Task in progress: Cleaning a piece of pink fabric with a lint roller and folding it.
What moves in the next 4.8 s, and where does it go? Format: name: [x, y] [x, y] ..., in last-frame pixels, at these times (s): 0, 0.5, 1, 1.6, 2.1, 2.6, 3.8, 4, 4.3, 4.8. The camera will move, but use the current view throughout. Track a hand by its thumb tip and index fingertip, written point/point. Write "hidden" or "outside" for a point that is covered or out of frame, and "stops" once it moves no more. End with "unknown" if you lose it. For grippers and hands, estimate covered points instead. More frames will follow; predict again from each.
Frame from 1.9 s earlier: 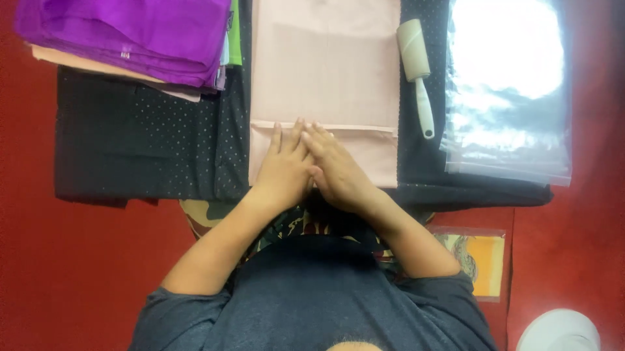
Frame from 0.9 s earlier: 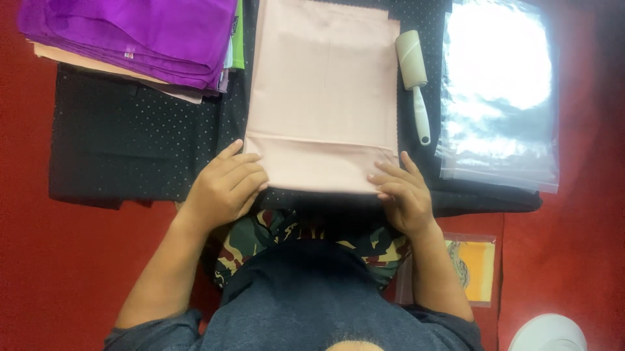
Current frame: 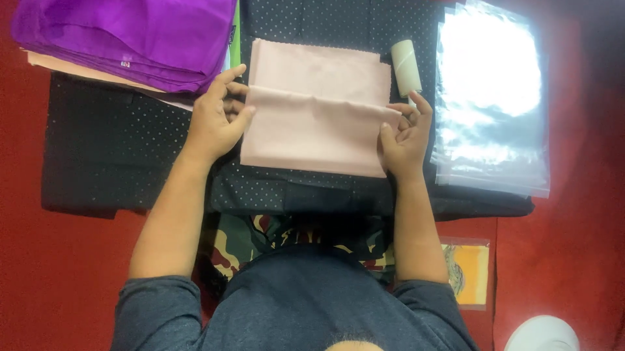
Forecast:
lint roller with white handle: [409, 92] [409, 92] [409, 92] [409, 92] [400, 98] [302, 156] [317, 170] [346, 167] [378, 165] [382, 173]
left hand: [249, 111]/[243, 68] [251, 107]/[243, 70] [292, 120]/[297, 97] [295, 130]/[290, 97] [278, 118]/[288, 93] [282, 123]/[292, 96] [269, 118]/[268, 90] stops
right hand: [388, 130]/[416, 94] [385, 123]/[407, 93] [299, 133]/[303, 102] [342, 136]/[344, 110] [394, 128]/[405, 118] [299, 178]/[303, 161] [315, 191]/[321, 184] [340, 185]/[345, 177] [367, 183]/[375, 175] [372, 191]/[378, 184]

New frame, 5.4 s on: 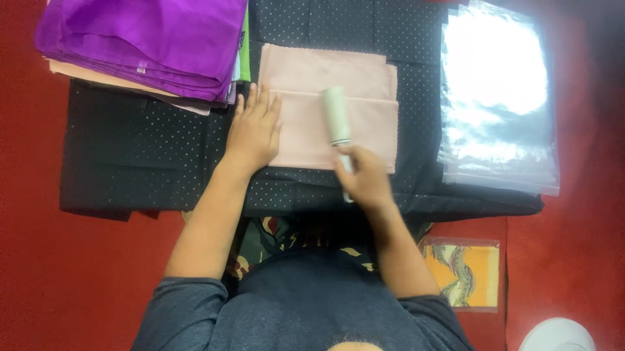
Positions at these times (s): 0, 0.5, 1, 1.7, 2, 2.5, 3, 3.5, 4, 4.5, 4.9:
lint roller with white handle: [340, 140] [319, 156] [376, 159] [340, 169] [282, 169] [289, 135] [353, 140] [318, 168] [357, 172] [398, 177] [284, 180]
left hand: [278, 122]/[280, 96] [281, 123]/[280, 97] [282, 123]/[280, 98] [278, 112]/[280, 84] [233, 102]/[242, 72] [227, 108]/[224, 69] [291, 129]/[295, 110] [291, 128]/[290, 102] [296, 130]/[300, 100] [289, 137]/[300, 112] [247, 102]/[266, 83]
right hand: [333, 161]/[339, 152] [316, 177]/[318, 166] [367, 176]/[373, 172] [331, 189]/[336, 180] [286, 190]/[287, 181] [284, 158]/[287, 150] [343, 159]/[347, 151] [315, 187]/[318, 182] [353, 192]/[358, 186] [389, 192]/[392, 187] [281, 198]/[283, 189]

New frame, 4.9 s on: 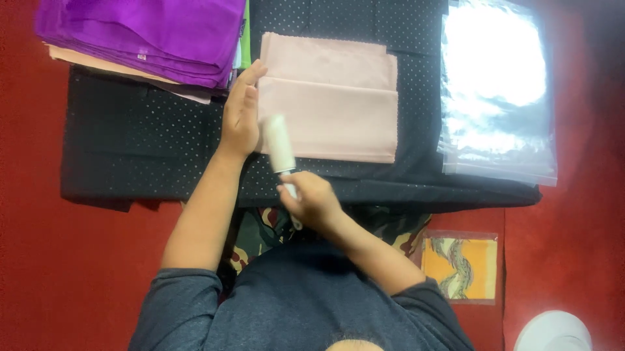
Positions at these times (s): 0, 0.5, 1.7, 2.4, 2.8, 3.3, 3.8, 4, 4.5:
lint roller with white handle: [284, 169] [277, 148] [340, 140] [313, 140] [386, 132] [385, 133] [329, 138] [384, 129] [364, 141]
left hand: [247, 88]/[267, 70] [255, 98]/[259, 65] [287, 117]/[283, 89] stops
right hand: [281, 187]/[283, 178] [275, 168]/[278, 156] [334, 158]/[339, 150] [312, 162]/[315, 151] [373, 148]/[381, 143] [375, 149]/[381, 143] [325, 157]/[330, 148] [377, 146]/[383, 139] [355, 159]/[362, 152]

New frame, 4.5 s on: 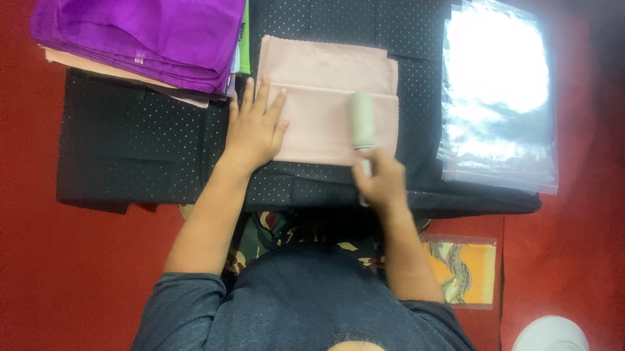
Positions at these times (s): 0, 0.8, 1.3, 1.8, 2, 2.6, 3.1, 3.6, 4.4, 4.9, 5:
lint roller with white handle: [364, 146] [353, 181] [319, 176] [267, 153] [301, 144] [420, 122] [428, 114] stops
left hand: [286, 122]/[284, 94] [287, 122]/[285, 94] [268, 103]/[271, 78] [244, 100]/[245, 66] [272, 108]/[263, 73] [276, 118]/[273, 91] [286, 105]/[295, 83] [274, 98]/[275, 89] [267, 49]/[278, 37] [314, 91]/[313, 59] [314, 96]/[314, 66]
right hand: [355, 164]/[362, 158] [352, 194]/[356, 190] [319, 188]/[324, 181] [272, 168]/[278, 162] [303, 160]/[306, 153] [407, 133]/[417, 127] [377, 108]/[367, 93] [384, 116]/[385, 110] [399, 64]/[386, 61] [324, 97]/[335, 66] [327, 103]/[335, 74]

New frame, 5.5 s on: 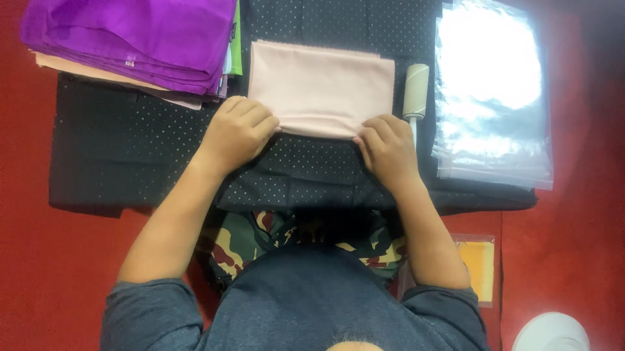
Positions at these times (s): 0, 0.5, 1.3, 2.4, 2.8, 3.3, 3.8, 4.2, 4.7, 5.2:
pink fabric: [321, 92] [316, 140] [320, 136] stops
lint roller with white handle: [413, 115] [413, 115] [413, 115] [415, 121] [306, 174] [358, 174] [379, 179] [354, 177] [326, 182] [387, 171]
left hand: [277, 125]/[271, 124] [286, 119]/[291, 103] [268, 94]/[263, 68] [303, 141]/[296, 106] [278, 120]/[286, 95] [278, 120]/[286, 98] [306, 153]/[294, 114] [309, 175]/[293, 113] [310, 173]/[307, 118] [308, 158]/[301, 122]
right hand: [352, 136]/[362, 136] [359, 118]/[354, 108] [386, 108]/[380, 99] [408, 138]/[421, 137] [306, 197]/[312, 183] [352, 194]/[358, 195] [368, 197]/[374, 191] [344, 196]/[349, 189] [317, 202]/[322, 192] [375, 189]/[383, 183]

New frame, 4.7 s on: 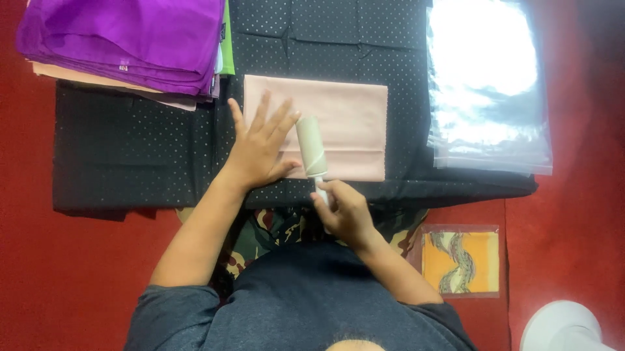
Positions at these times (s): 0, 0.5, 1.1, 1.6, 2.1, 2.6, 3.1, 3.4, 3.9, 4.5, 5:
lint roller with white handle: [316, 173] [377, 163] [378, 173] [378, 170] [334, 155] [309, 145] [370, 125] [338, 134] [295, 126] [280, 124] [366, 127]
left hand: [304, 167]/[300, 113] [303, 153]/[295, 118] [304, 158]/[286, 112] [286, 139]/[286, 112] [282, 137]/[274, 107] [284, 136]/[275, 106] [283, 136]/[275, 106] [283, 138]/[275, 106] [230, 111]/[239, 91] [264, 123]/[261, 92] [270, 119]/[264, 102]
right hand: [313, 196]/[318, 186] [371, 181]/[379, 175] [371, 190]/[377, 188] [374, 187]/[379, 182] [331, 173]/[338, 167] [309, 165]/[313, 156] [358, 147]/[365, 139] [334, 153]/[339, 145] [288, 148]/[293, 136] [280, 147]/[284, 135] [355, 150]/[362, 140]

